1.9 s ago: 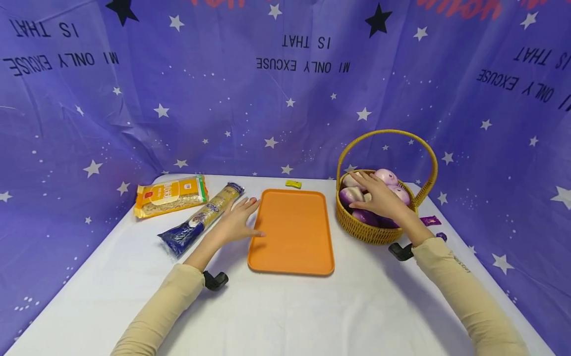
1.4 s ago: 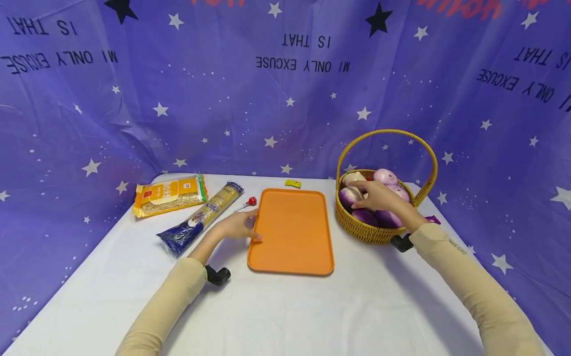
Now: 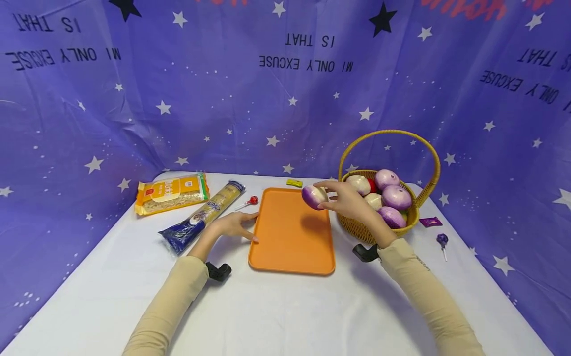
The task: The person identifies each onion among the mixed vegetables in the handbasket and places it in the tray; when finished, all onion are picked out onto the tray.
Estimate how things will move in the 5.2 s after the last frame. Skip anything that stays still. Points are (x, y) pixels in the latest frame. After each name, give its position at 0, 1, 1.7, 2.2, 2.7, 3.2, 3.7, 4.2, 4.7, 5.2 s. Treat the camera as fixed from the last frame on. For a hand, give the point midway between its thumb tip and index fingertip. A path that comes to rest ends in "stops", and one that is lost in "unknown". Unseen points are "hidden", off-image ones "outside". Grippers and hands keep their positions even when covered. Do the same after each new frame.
white and purple onion: (314, 197) (278, 193) stops
light purple onion: (397, 197) (397, 197) (397, 197) (397, 197) (397, 197) (397, 197) (394, 196) (394, 196) (392, 186) (368, 182)
right hand: (316, 196) (276, 194) (273, 189) (290, 192) (333, 189) (382, 177) (393, 186) (395, 192) (393, 183) (369, 181)

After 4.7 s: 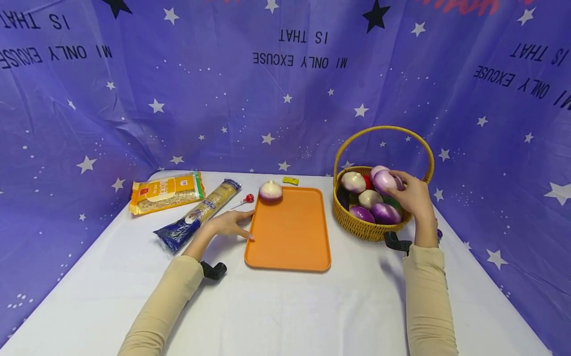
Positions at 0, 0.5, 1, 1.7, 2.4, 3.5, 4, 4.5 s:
light purple onion: (386, 183) (362, 178) (328, 188) (303, 196) (295, 192) stops
right hand: (388, 180) (364, 178) (329, 187) (300, 195) (293, 187) (316, 194) (345, 187) (351, 179)

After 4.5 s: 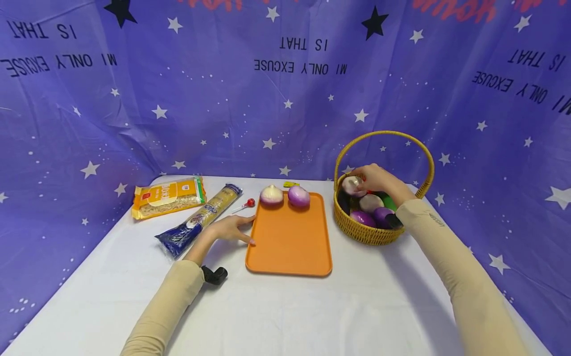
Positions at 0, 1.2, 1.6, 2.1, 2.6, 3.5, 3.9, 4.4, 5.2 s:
white and purple onion: (353, 185) (352, 183) (352, 185) (329, 198) (292, 206) (279, 210) stops
right hand: (351, 183) (351, 183) (350, 185) (327, 198) (290, 206) (278, 209) (289, 211) (324, 213) (375, 187)

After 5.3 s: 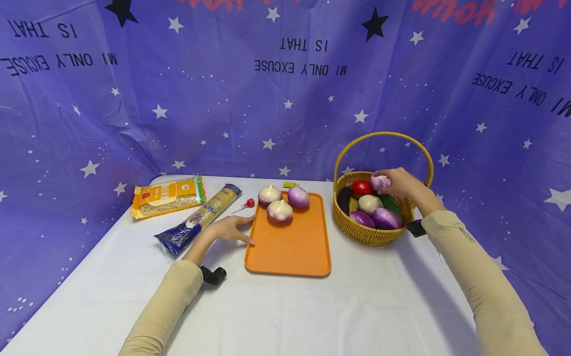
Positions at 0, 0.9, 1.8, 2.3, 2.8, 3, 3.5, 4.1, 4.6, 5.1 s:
light purple onion: (381, 183) (380, 182) (380, 183) (367, 184) (337, 196) (324, 199) (307, 207) (306, 212) stops
right hand: (376, 185) (377, 181) (379, 181) (368, 183) (338, 196) (324, 200) (308, 206) (305, 210) (307, 208) (324, 199)

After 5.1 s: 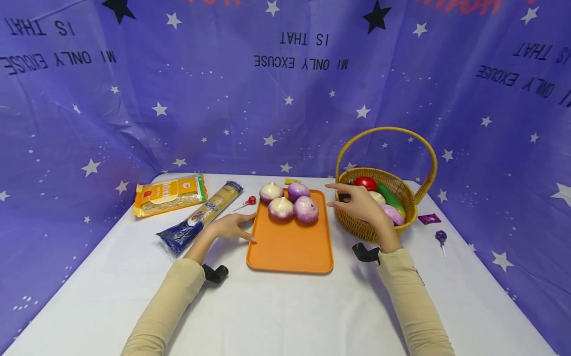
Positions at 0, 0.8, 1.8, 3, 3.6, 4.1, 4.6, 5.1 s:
dark purple onion: (392, 215) (392, 215) (385, 213) (352, 199) (305, 205) (282, 223) (280, 225) (281, 231)
right hand: (326, 197) (373, 200) (382, 217) (352, 199) (307, 204) (282, 220) (282, 222) (288, 225)

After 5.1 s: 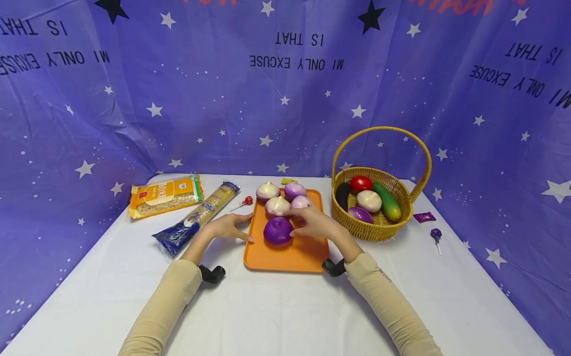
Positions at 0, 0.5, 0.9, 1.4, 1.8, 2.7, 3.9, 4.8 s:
purple onion with white top: (360, 215) (360, 215) (360, 215) (360, 215) (360, 215) (359, 211) (344, 199) (311, 227)
right hand: (285, 225) (290, 220) (305, 210) (335, 208) (351, 211) (354, 217) (346, 198) (309, 224)

